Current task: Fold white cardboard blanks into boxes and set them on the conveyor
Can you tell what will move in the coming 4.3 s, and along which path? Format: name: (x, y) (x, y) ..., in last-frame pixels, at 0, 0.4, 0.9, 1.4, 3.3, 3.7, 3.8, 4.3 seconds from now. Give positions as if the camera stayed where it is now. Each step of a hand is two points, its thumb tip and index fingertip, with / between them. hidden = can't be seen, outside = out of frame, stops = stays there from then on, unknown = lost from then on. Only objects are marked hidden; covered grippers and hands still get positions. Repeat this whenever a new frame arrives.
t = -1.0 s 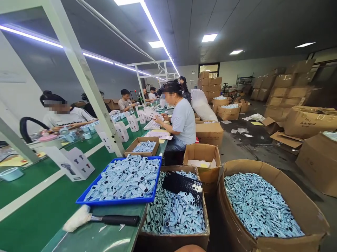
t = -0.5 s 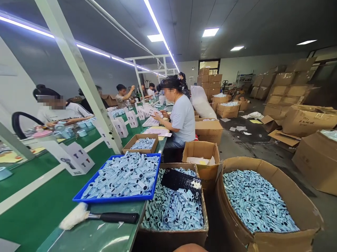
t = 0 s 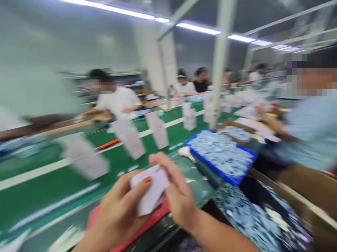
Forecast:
white printed cardboard box: (150, 188) (73, 233) outside hidden outside outside outside (51, 178)
left hand: (154, 199)/(153, 180) (86, 248)/(95, 215) (97, 241)/(91, 228) outside/(60, 247) outside outside outside outside
right hand: (158, 183)/(153, 160) outside/(117, 177) outside/(87, 222) outside/(98, 210) (46, 205)/(83, 169) (43, 187)/(74, 164) (45, 189)/(77, 167) (70, 194)/(86, 180)

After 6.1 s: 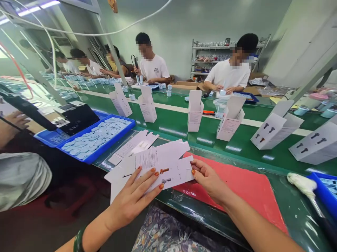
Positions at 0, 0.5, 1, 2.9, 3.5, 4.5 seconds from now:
white printed cardboard box: (150, 170) (162, 178) (162, 243) (246, 221) (202, 195) (173, 165)
left hand: (146, 191)/(161, 186) (150, 203)/(167, 200) (163, 224)/(170, 196) (207, 249)/(192, 179) (198, 180)/(204, 164) (159, 153)/(180, 135)
right hand: (185, 171)/(181, 164) (192, 186)/(187, 171) outside/(177, 242) outside/(240, 159) (196, 210)/(212, 166) (196, 212)/(208, 149)

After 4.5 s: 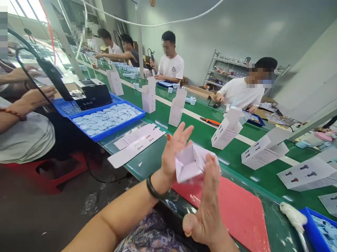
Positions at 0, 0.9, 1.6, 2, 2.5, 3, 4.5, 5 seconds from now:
white printed cardboard box: (194, 165) (204, 135) (228, 134) (235, 133) stops
white printed cardboard box: (137, 146) (137, 146) (138, 141) (142, 154) (145, 206) outside (202, 202) (244, 196)
left hand: (177, 151)/(194, 138) (181, 149)/(181, 145) (136, 151)/(136, 141) (134, 172)/(145, 166) (142, 184)/(149, 170) outside/(164, 230) (174, 201)/(202, 193) (212, 216)/(203, 165)
right hand: (202, 213)/(221, 158) (194, 147)/(200, 143) unknown

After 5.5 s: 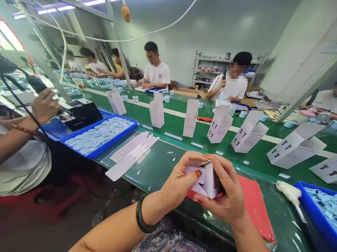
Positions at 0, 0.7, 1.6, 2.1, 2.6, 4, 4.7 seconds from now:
white printed cardboard box: (203, 179) (181, 168) (160, 125) (176, 113) (204, 123) stops
white printed cardboard box: (132, 155) (132, 155) (132, 155) (132, 155) (135, 158) (155, 242) hidden
left hand: (202, 174)/(203, 164) (188, 191)/(185, 146) (154, 150)/(163, 147) (137, 165)/(135, 154) (133, 176)/(135, 165) (157, 216)/(164, 201) unknown
right hand: (195, 194)/(210, 158) (182, 186)/(196, 153) (166, 145)/(178, 139) (176, 126)/(189, 125) (167, 146)/(169, 142) (186, 243)/(172, 232) (172, 209)/(171, 186)

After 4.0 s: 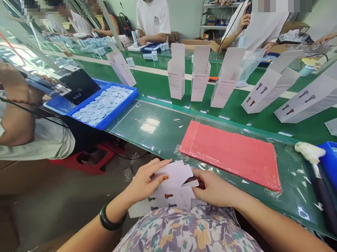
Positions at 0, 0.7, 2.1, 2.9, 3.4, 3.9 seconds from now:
white printed cardboard box: (166, 190) hidden (203, 152) (195, 146) (186, 144) (184, 133)
right hand: (193, 191)/(181, 183) (177, 170)/(174, 150) (204, 193)/(223, 104) (192, 160)/(210, 119) (189, 159)/(205, 118) (203, 151)/(204, 103)

